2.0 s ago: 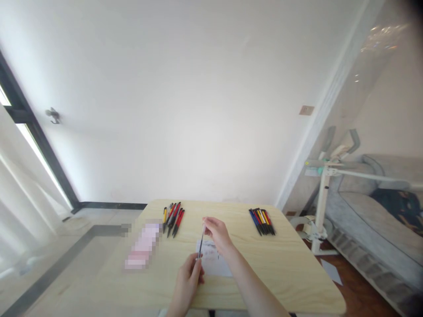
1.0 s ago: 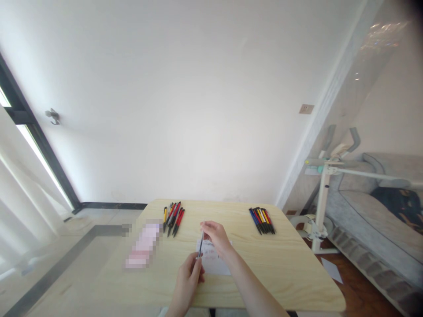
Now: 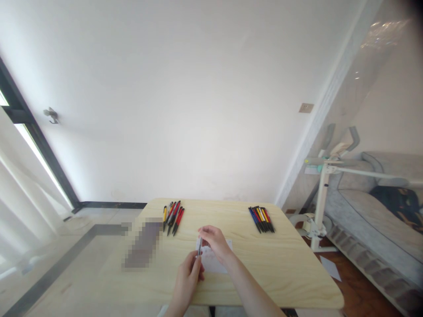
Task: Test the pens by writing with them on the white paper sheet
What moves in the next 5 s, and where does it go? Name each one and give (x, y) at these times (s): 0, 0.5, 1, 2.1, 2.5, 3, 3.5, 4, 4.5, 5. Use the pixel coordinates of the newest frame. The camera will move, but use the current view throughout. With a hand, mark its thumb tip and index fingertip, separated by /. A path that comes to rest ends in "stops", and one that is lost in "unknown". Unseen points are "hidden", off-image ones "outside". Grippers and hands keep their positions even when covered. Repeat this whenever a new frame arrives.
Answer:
white and grey retractable pen: (199, 251) (198, 252) (200, 250) (201, 256) (205, 250) (209, 249) (210, 252) stops
left hand: (202, 257)/(205, 256) (202, 257)/(204, 255) (204, 258)/(200, 245) (159, 245)/(154, 243) (198, 253)/(200, 264) (211, 262)/(211, 263) (210, 265)/(211, 271) stops
right hand: (200, 233)/(199, 234) (200, 235)/(200, 234) (198, 240)/(198, 238) (200, 240)/(200, 238) (206, 235)/(207, 232) (210, 236)/(210, 234) (210, 240)/(209, 238) (210, 241)/(212, 243) (210, 241)/(215, 245) (220, 231)/(215, 232)

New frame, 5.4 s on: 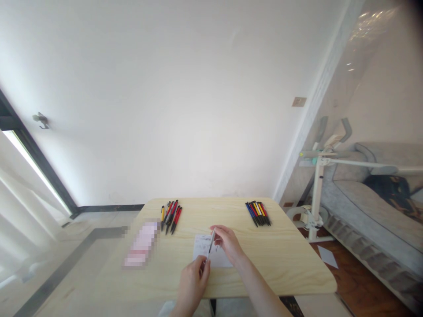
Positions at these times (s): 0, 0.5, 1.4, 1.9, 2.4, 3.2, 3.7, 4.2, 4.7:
right hand: (215, 229)/(212, 229) (214, 230)/(213, 233) (225, 233)/(220, 230) (223, 236)/(219, 235) (223, 237)/(222, 240) (224, 236)/(219, 234) (225, 236)/(221, 236) (224, 238)/(222, 240) (225, 235)/(219, 234)

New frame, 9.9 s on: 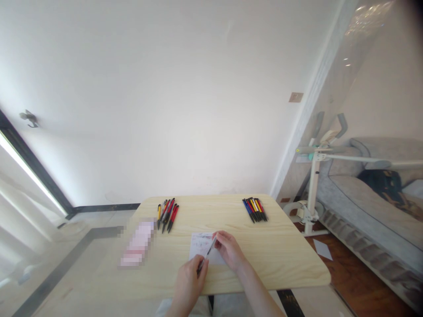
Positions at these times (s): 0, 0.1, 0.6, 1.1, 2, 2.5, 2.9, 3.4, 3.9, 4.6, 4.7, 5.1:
white and grey retractable pen: (208, 253) (208, 252) (208, 252) (209, 253) (210, 250) (210, 251) (210, 251) (209, 249) (215, 243) stops
right hand: (218, 237)/(216, 238) (219, 235)/(216, 236) (219, 237)/(214, 235) (217, 238)/(215, 239) (223, 234)/(220, 233) (222, 235)/(218, 235) (222, 235)/(218, 235) (220, 233)/(216, 233) (221, 230)/(217, 229) (217, 228)/(213, 228) stops

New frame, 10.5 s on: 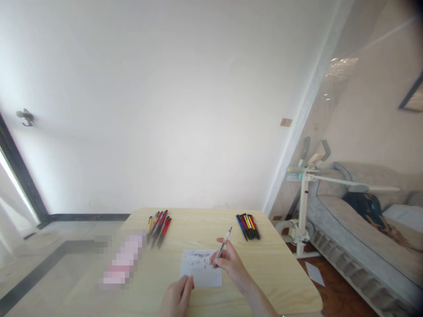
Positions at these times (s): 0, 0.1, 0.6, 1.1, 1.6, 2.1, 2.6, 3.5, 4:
white and grey retractable pen: (223, 247) (224, 252) (221, 261) (226, 263) (230, 267) (231, 266) (229, 268) (228, 254) (229, 252)
left hand: (193, 278)/(193, 295) (193, 278)/(193, 295) (193, 279)/(193, 296) (194, 279)/(194, 295) (197, 279)/(194, 296) (196, 279)/(194, 296) (196, 280)/(194, 297) (195, 283)/(196, 267) (194, 283)/(197, 267)
right hand: (216, 260)/(218, 242) (217, 260)/(218, 250) (220, 244)/(220, 254) (244, 246)/(235, 264) (249, 251)/(239, 269) (245, 250)/(240, 269) (242, 250)/(239, 268) (238, 246)/(230, 248) (224, 247)/(226, 246)

